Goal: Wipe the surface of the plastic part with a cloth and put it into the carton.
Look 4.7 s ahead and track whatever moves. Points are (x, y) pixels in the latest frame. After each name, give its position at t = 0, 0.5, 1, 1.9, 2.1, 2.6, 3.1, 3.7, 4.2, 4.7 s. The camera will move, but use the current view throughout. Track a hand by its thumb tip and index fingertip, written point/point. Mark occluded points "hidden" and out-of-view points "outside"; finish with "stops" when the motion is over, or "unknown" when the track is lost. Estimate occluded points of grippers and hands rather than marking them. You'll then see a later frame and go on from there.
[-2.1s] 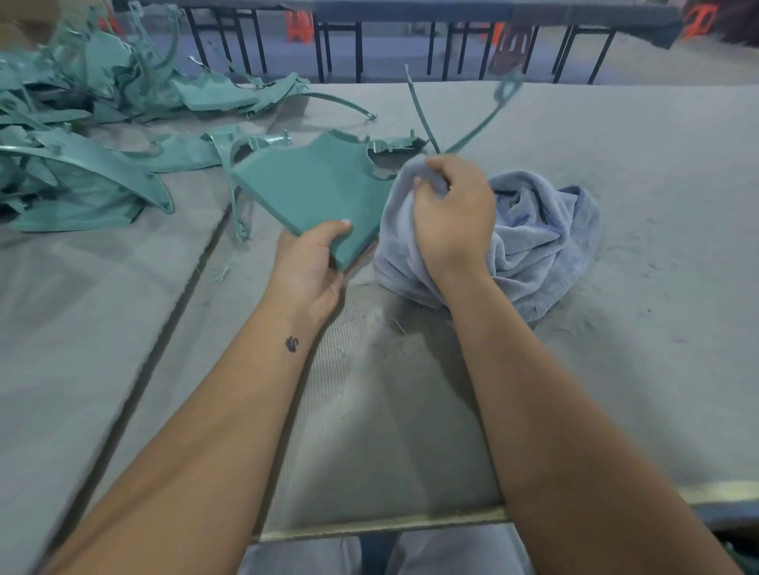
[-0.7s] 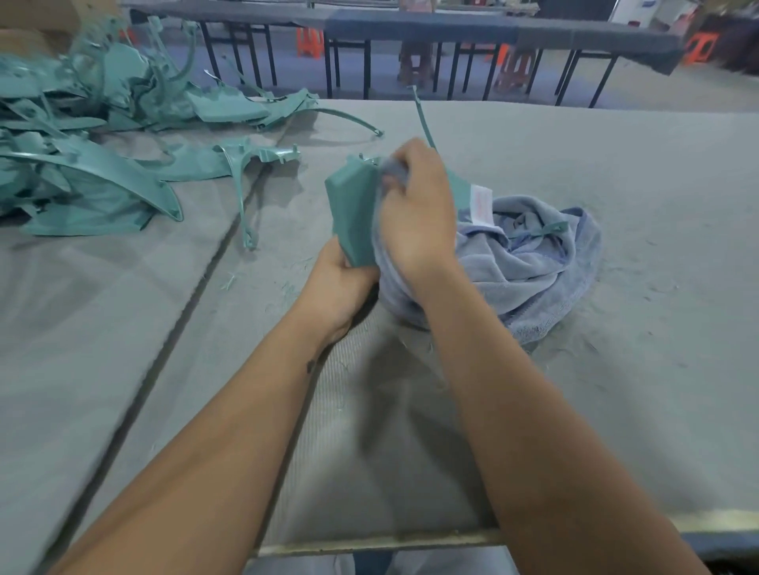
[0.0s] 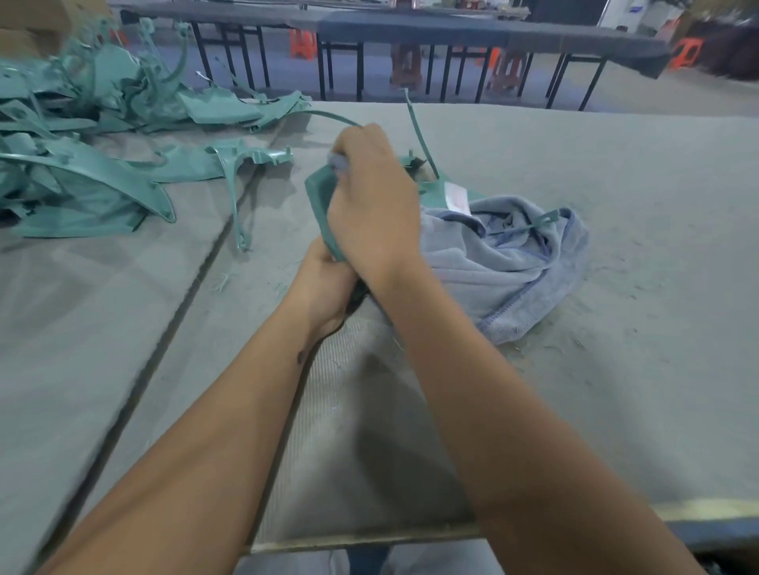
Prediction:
teal plastic panel with curved arm: (325, 202) (332, 213) (306, 215) (345, 216) (324, 215) (324, 212) (327, 216) (353, 209) (362, 212) (313, 177)
blue-grey cloth: (492, 263) (487, 267) (487, 263) (488, 264) (484, 265) (481, 257) (477, 262) (484, 251) (496, 265) (480, 266)
left hand: (364, 259)/(375, 254) (356, 257)/(375, 225) (286, 201)/(355, 191) (356, 245)/(363, 222) (362, 248)/(368, 217) (371, 253)/(375, 228) (368, 259)/(373, 224) (387, 267)/(397, 235) (367, 268)/(378, 222) (309, 196)/(337, 185)
right hand: (354, 179)/(336, 170) (362, 233)/(347, 225) (325, 202)/(294, 194) (394, 199)/(376, 199) (353, 217)/(326, 213) (356, 193)/(341, 184) (359, 211)/(352, 209) (398, 185)/(386, 177) (407, 225)/(408, 214) (348, 233)/(350, 237)

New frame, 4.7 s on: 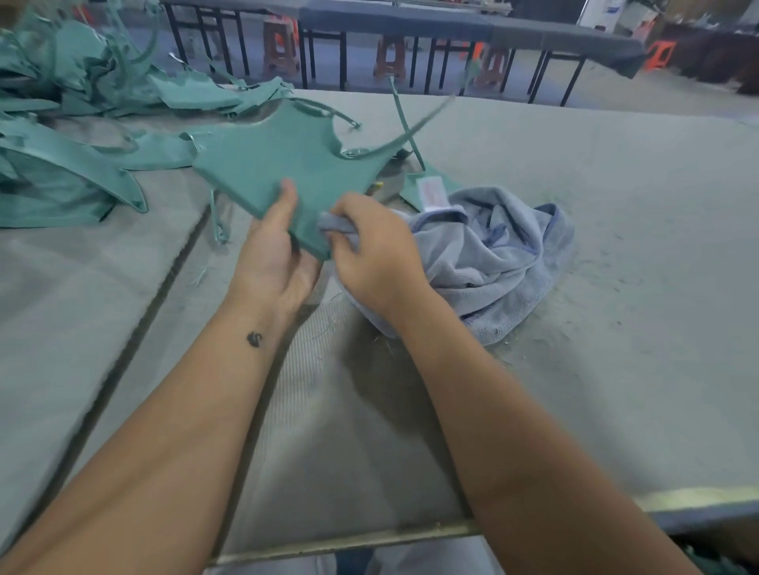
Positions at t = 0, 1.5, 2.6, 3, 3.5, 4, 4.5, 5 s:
teal plastic panel with curved arm: (296, 166) (330, 187) (383, 206) (675, 273) outside outside outside hidden
blue-grey cloth: (474, 258) (489, 252) (583, 317) (583, 317) (583, 317) (583, 317) (583, 317) (492, 240)
left hand: (292, 186)/(321, 175) (323, 207)/(328, 193) (362, 217)/(359, 193) (670, 301)/(649, 238) outside outside (586, 248)/(636, 247) (317, 221)/(334, 211)
right hand: (334, 225)/(336, 229) (391, 177)/(388, 178) (457, 207)/(458, 194) outside outside outside (605, 257)/(633, 227) (413, 232)/(402, 190)

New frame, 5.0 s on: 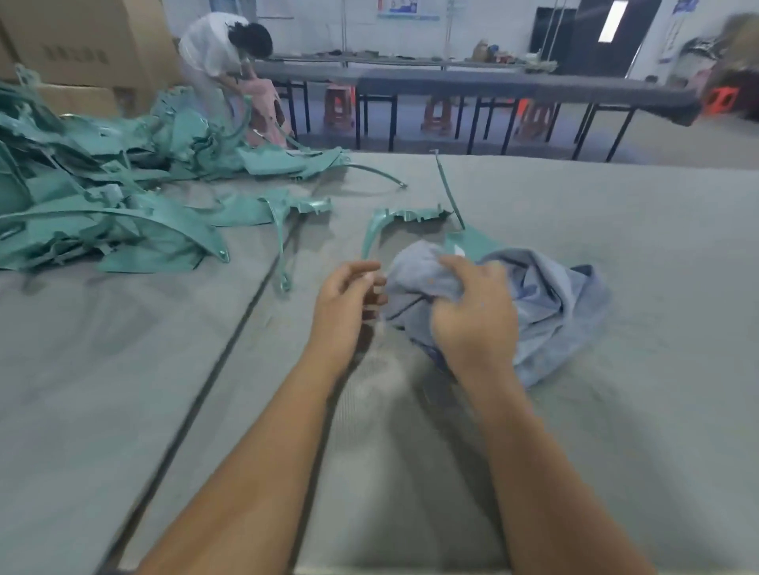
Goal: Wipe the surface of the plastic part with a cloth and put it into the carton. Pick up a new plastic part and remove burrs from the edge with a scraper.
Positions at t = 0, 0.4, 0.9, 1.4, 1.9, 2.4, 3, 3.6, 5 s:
blue-grey cloth: (522, 302) (544, 293) (565, 295) stops
teal triangular plastic part with curved arm: (397, 216) (397, 216) (397, 216) (367, 221) (386, 234) (402, 225) (375, 219) (404, 218) (406, 222)
yellow-handled scraper blade: hidden (405, 276) (410, 272) (441, 265) (451, 257) (410, 274) (393, 287) (389, 292) (390, 285)
left hand: (367, 277)/(381, 270) (361, 284)/(376, 277) (363, 279)/(386, 264) (337, 257)/(351, 265) (373, 288)/(369, 302) (373, 284)/(383, 292) (378, 290)/(393, 291) (362, 267)/(389, 284) (392, 298)/(404, 291)
right hand: (450, 290)/(441, 253) (632, 265)/(715, 224) (399, 294)/(400, 287) (451, 271)/(447, 262) (446, 262)/(435, 265) (413, 269)/(403, 286) (397, 279)/(394, 298) (392, 282)/(392, 306) (396, 280)/(400, 304)

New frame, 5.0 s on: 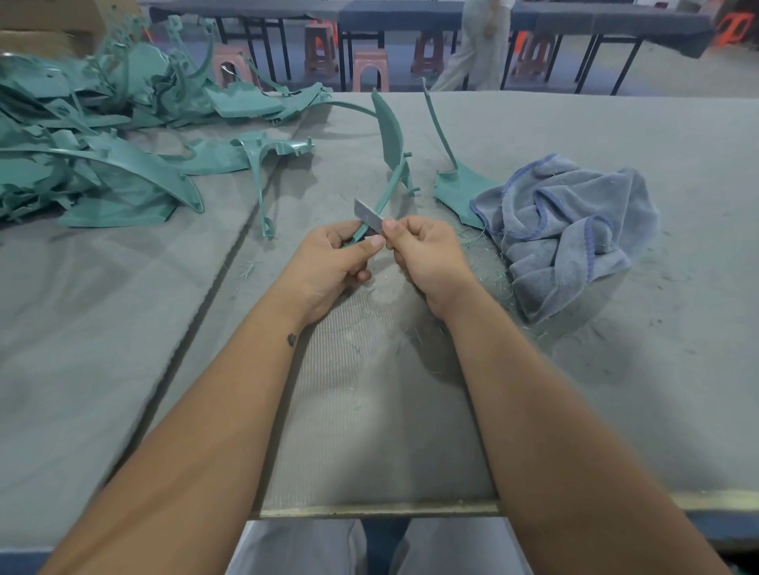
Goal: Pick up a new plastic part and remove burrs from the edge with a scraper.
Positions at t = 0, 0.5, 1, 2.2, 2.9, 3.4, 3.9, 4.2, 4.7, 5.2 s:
teal triangular plastic part with curved arm: (395, 160) (398, 162) (387, 166) (421, 180) (418, 183) (420, 182) (423, 178) stops
yellow-handled scraper blade: (377, 223) (419, 200) (365, 225) (389, 221) (379, 225) (385, 221) (398, 210) (400, 208) (407, 203) (401, 207)
left hand: (381, 239)/(394, 231) (360, 228)/(376, 226) (375, 229)/(380, 231) (375, 246)/(381, 243) (392, 226)/(392, 241) (393, 221)/(358, 259) (398, 219)/(340, 255) (397, 220)/(341, 258) (392, 223)/(338, 262) (385, 227)/(343, 268)
right hand: (385, 220)/(390, 246) (422, 200)/(418, 223) (378, 225)/(376, 248) (391, 218)/(385, 240) (393, 227)/(388, 243) (396, 222)/(391, 237) (407, 215)/(399, 225) (409, 214)/(399, 223) (414, 209)/(407, 220) (409, 212)/(401, 223)

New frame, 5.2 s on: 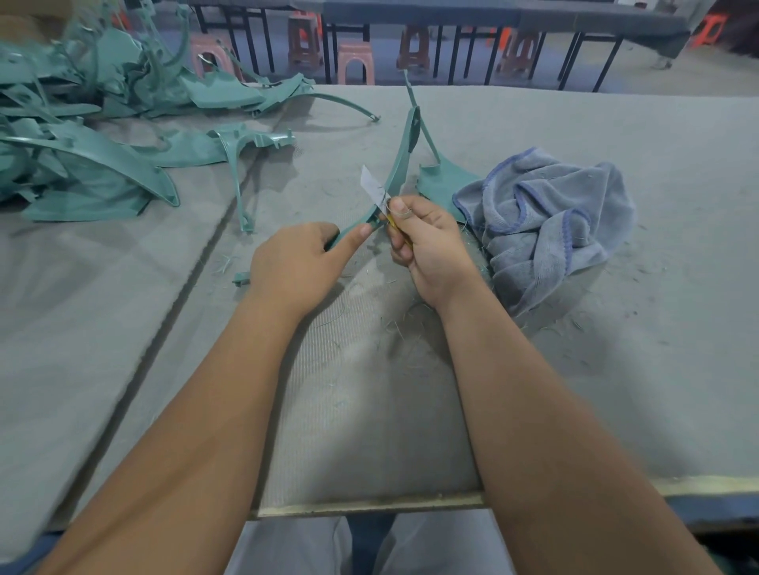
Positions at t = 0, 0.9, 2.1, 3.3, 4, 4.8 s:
teal triangular plastic part with curved arm: (400, 168) (392, 172) (395, 186) (389, 189) (381, 187) (382, 180)
yellow-handled scraper blade: (382, 200) (363, 211) (445, 164) (420, 148) (398, 137) (454, 159)
left hand: (365, 220)/(323, 262) (354, 195)/(354, 237) (372, 211)/(372, 250) (363, 214)/(346, 258) (356, 207)/(329, 249) (355, 204)/(328, 248)
right hand: (390, 205)/(382, 216) (375, 210)/(368, 222) (461, 156)/(420, 169) (425, 157)/(416, 172) (413, 145)/(395, 151) (457, 153)/(441, 168)

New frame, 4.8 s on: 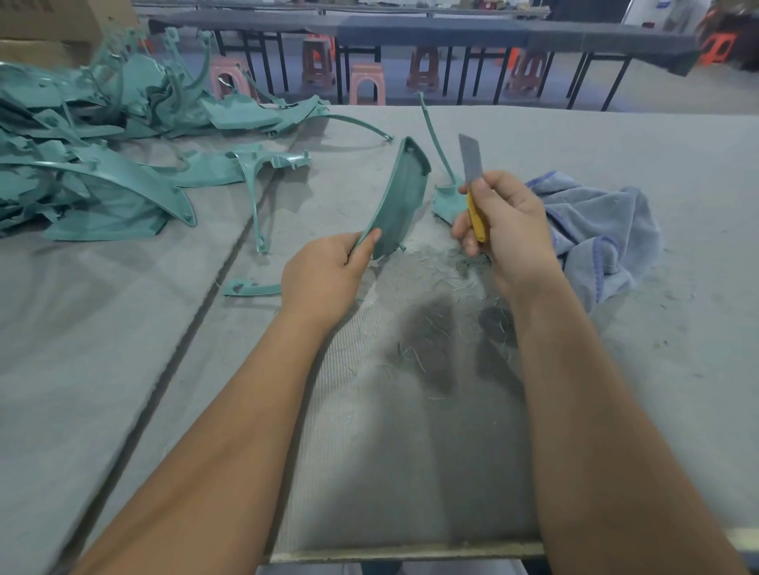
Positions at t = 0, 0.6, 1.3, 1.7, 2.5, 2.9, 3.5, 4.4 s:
teal triangular plastic part with curved arm: (400, 204) (412, 191) (402, 215) (405, 189) (395, 191) (390, 191) (401, 216) (389, 183)
yellow-handled scraper blade: (474, 184) (385, 218) (398, 189) (372, 225) (375, 200) (367, 212) (415, 133) (365, 203)
left hand: (372, 227)/(344, 272) (369, 221)/(358, 251) (368, 231)/(349, 262) (364, 228)/(357, 253) (362, 227)/(341, 264) (357, 224)/(336, 263) (365, 229)/(342, 265) (360, 227)/(334, 267)
right hand: (477, 177)/(461, 192) (398, 217)/(402, 240) (411, 190)/(415, 217) (385, 220)/(398, 245) (385, 201)/(399, 225) (377, 208)/(390, 231) (425, 140)/(414, 154) (387, 202)/(385, 217)

